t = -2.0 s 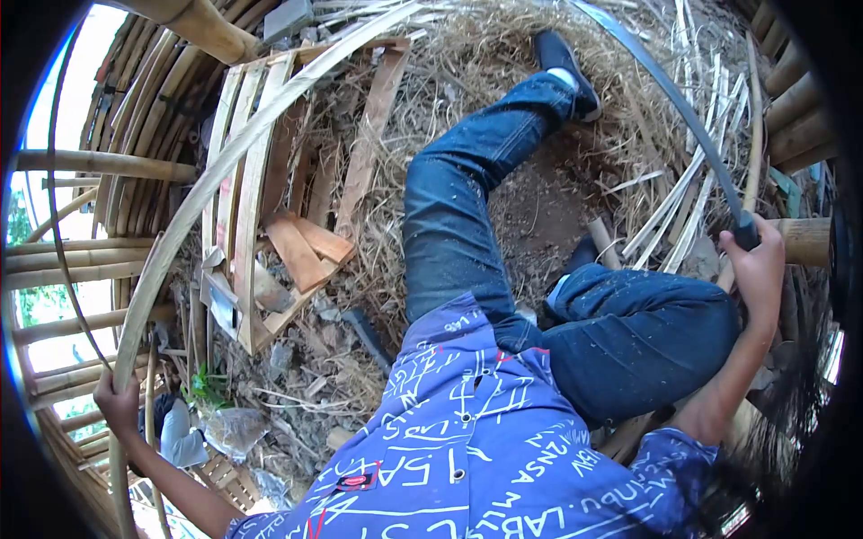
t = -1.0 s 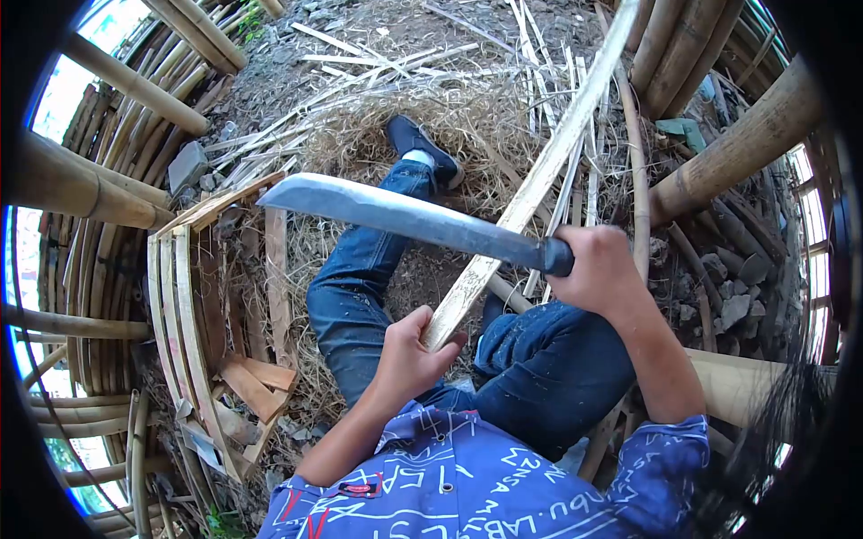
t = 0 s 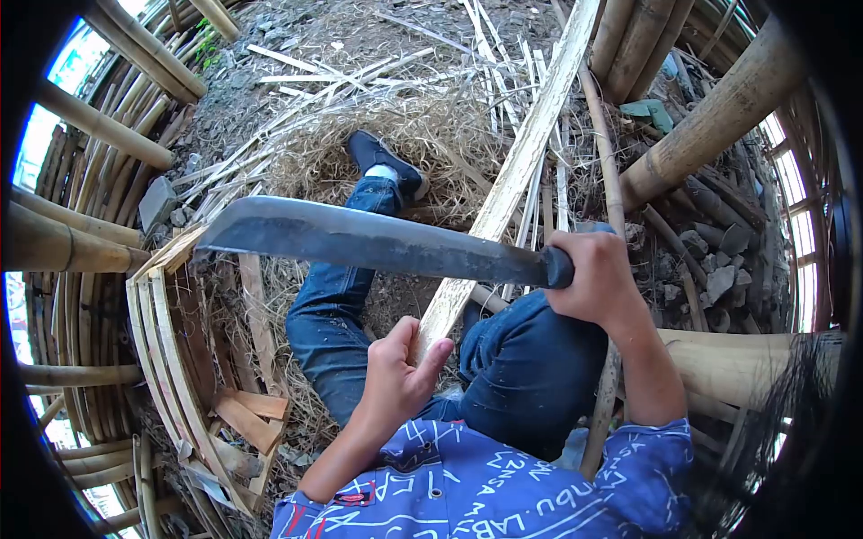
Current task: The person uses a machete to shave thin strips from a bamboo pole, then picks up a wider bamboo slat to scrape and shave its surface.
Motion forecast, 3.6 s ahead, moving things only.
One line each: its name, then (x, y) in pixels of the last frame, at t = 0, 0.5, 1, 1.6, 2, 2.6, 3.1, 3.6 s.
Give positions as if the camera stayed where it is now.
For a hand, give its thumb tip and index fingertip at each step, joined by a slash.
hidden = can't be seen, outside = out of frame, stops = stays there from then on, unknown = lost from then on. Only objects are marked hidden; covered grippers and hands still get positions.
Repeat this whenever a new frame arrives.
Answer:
machete with dark handle: (398, 248) (510, 191) (485, 267) (584, 134) (586, 102) (641, 66) (593, 59) (642, 54)
long pale bamboo slat: (519, 168) (576, 225) (606, 256) (580, 242) (570, 229) (569, 219) (548, 196) (552, 225)
left hand: (447, 333)/(429, 344) (476, 373)/(454, 375) (487, 401)/(453, 397) (480, 401)/(450, 400) (469, 401)/(443, 403) (453, 405)/(430, 405) (408, 422)/(391, 417) (368, 459)/(353, 445)
right hand: (543, 272)/(549, 252) (605, 298)/(611, 290) (595, 335)/(602, 320) (642, 248)/(644, 241) (660, 202)/(659, 197) (673, 151)/(676, 141) (654, 137)/(656, 133) (674, 131)/(676, 126)

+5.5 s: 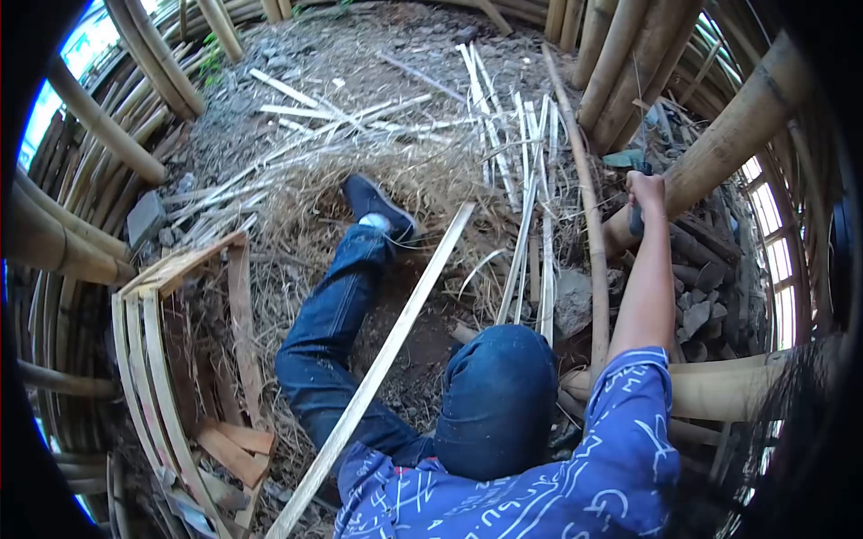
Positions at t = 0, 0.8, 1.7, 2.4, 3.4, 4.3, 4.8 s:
machete with dark handle: (643, 135) (573, 235) (442, 362) (507, 288) (488, 312) (475, 331) (466, 323)
long pale bamboo slat: (378, 371) (493, 287) (570, 315) (560, 315) (572, 310) (573, 307) (560, 312)
left hand: outside/(268, 536) (373, 464)/(350, 442) (436, 447)/(442, 422) (426, 454)/(438, 429) (441, 449)/(446, 427) (449, 450)/(447, 425) (444, 453)/(439, 423)
right hand: (629, 174)/(629, 181) (567, 336)/(586, 341) (517, 444)/(548, 400) (569, 376)/(604, 370) (561, 371)/(594, 362) (543, 397)/(568, 394) (546, 378)/(579, 368)

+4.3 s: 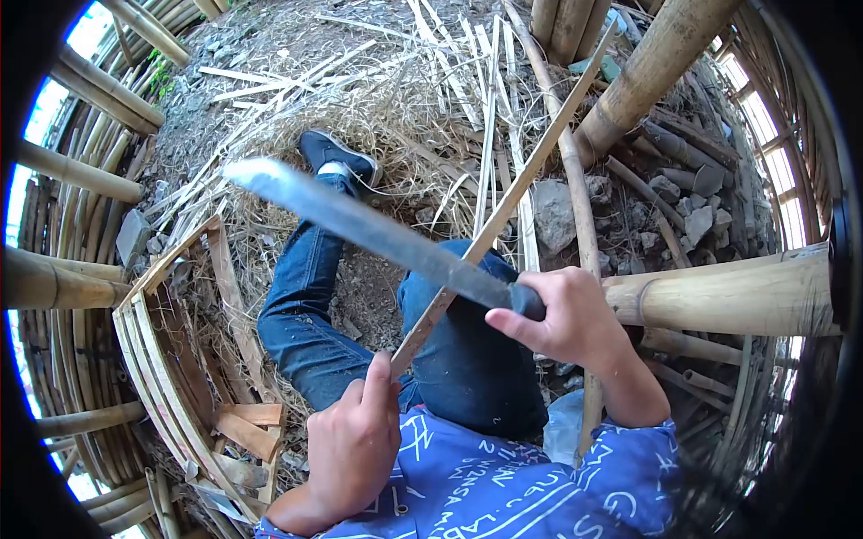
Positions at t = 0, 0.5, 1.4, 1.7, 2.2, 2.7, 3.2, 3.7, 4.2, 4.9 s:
machete with dark handle: (398, 243) (393, 237) (400, 213) (483, 121) (417, 184) (506, 101) (541, 91) (482, 118) (519, 79) (544, 64)
long pale bamboo slat: (512, 198) (498, 207) (499, 205) (491, 209) (498, 203) (496, 195) (498, 202) (503, 196) (502, 197) (495, 195)
left hand: (392, 384)/(383, 354) (390, 388)/(377, 353) (387, 391)/(374, 351) (384, 392)/(373, 353) (389, 391)/(375, 352) (381, 392)/(367, 351) (379, 399)/(365, 360) (382, 395)/(364, 355) (377, 405)/(358, 362) (376, 410)/(354, 367)
right hand: (489, 310)/(532, 307) (494, 288)/(542, 275) (496, 284)/(548, 270) (550, 188)/(585, 204) (517, 243)/(560, 241) (561, 173)/(591, 199) (579, 145)/(598, 174) (549, 179)/(577, 207) (564, 127)/(593, 157) (574, 95)/(603, 118)

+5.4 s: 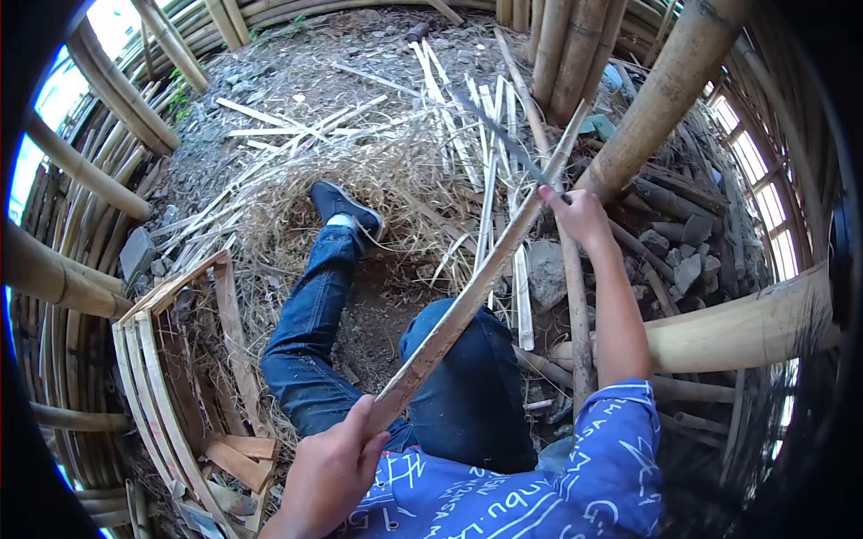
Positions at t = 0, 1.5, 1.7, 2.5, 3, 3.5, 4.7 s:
machete with dark handle: (515, 148) (570, 150) (563, 173) (369, 355) (366, 349) (402, 313) (467, 236)
long pale bamboo slat: (494, 264) (486, 282) (482, 284) (513, 271) (503, 279) (492, 285) (484, 300)
left hand: (388, 439)/(368, 399) (373, 449)/(351, 409) (377, 443)/(358, 409) (368, 446)/(381, 399) (370, 452)/(384, 400) (374, 451)/(389, 406) (364, 451)/(383, 402)
right hand: (541, 187)/(567, 212) (585, 186)/(597, 212) (573, 206)/(582, 238) (460, 410)/(498, 391) (453, 413)/(497, 395) (483, 374)/(528, 363) (520, 313)/(547, 330)

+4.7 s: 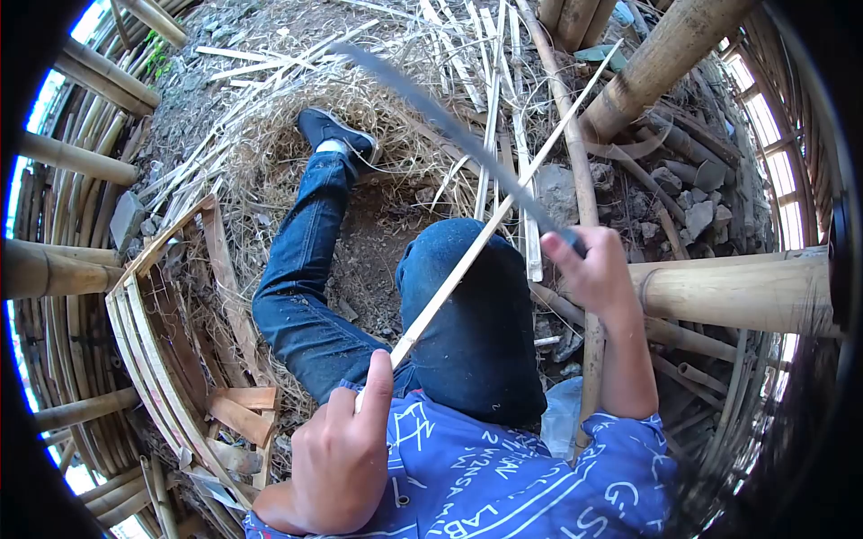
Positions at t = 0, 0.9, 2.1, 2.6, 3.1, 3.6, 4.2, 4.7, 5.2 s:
machete with dark handle: (472, 146) (572, 68) (524, 87) (566, 81) (569, 86) (571, 72) (389, 72) (330, 275) (331, 285)
long pale bamboo slat: (496, 220) (491, 219) (449, 228) (419, 246) (381, 286) (223, 244) (283, 189) (463, 229) (458, 228)
left hand: (357, 408)/(376, 348) (355, 417)/(363, 362) (305, 438)/(293, 382) (237, 443)/(236, 410) (151, 511)/(152, 481) (137, 476)/(113, 444) (190, 422)/(182, 373) (315, 407)/(319, 350) (329, 419)/(331, 375)
right hand: (538, 237)/(565, 259) (596, 117)/(606, 147) (578, 139)/(603, 164) (595, 115)/(618, 139) (595, 114)/(622, 137) (604, 92)/(591, 134) (527, 229)/(498, 267) (442, 343)/(483, 320) (442, 349)/(492, 328)

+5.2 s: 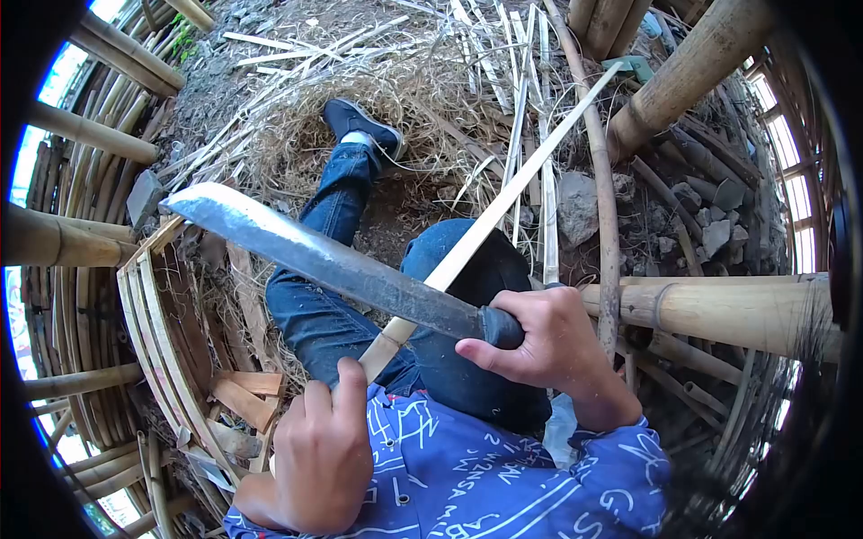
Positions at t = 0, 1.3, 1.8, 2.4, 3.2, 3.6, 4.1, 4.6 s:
machete with dark handle: (351, 274) (362, 270) (367, 265) (501, 153) (523, 139) (582, 139) (435, 171) (382, 254)
long pale bamboo slat: (483, 226) (463, 243) (459, 249) (465, 241) (474, 237) (475, 233) (467, 221) (476, 219)
left hand: (337, 408)/(343, 364) (349, 403)/(350, 367) (352, 396)/(347, 366) (340, 401)/(337, 364) (342, 412)/(329, 366) (324, 390)/(328, 359) (323, 370)/(326, 362) (357, 360)/(356, 354)
right hand: (458, 346)/(508, 329) (477, 334)/(526, 315) (481, 328)/(535, 313) (558, 239)/(579, 271) (561, 198)/(587, 230) (591, 158)/(600, 199) (510, 247)/(536, 263) (478, 316)/(528, 303)

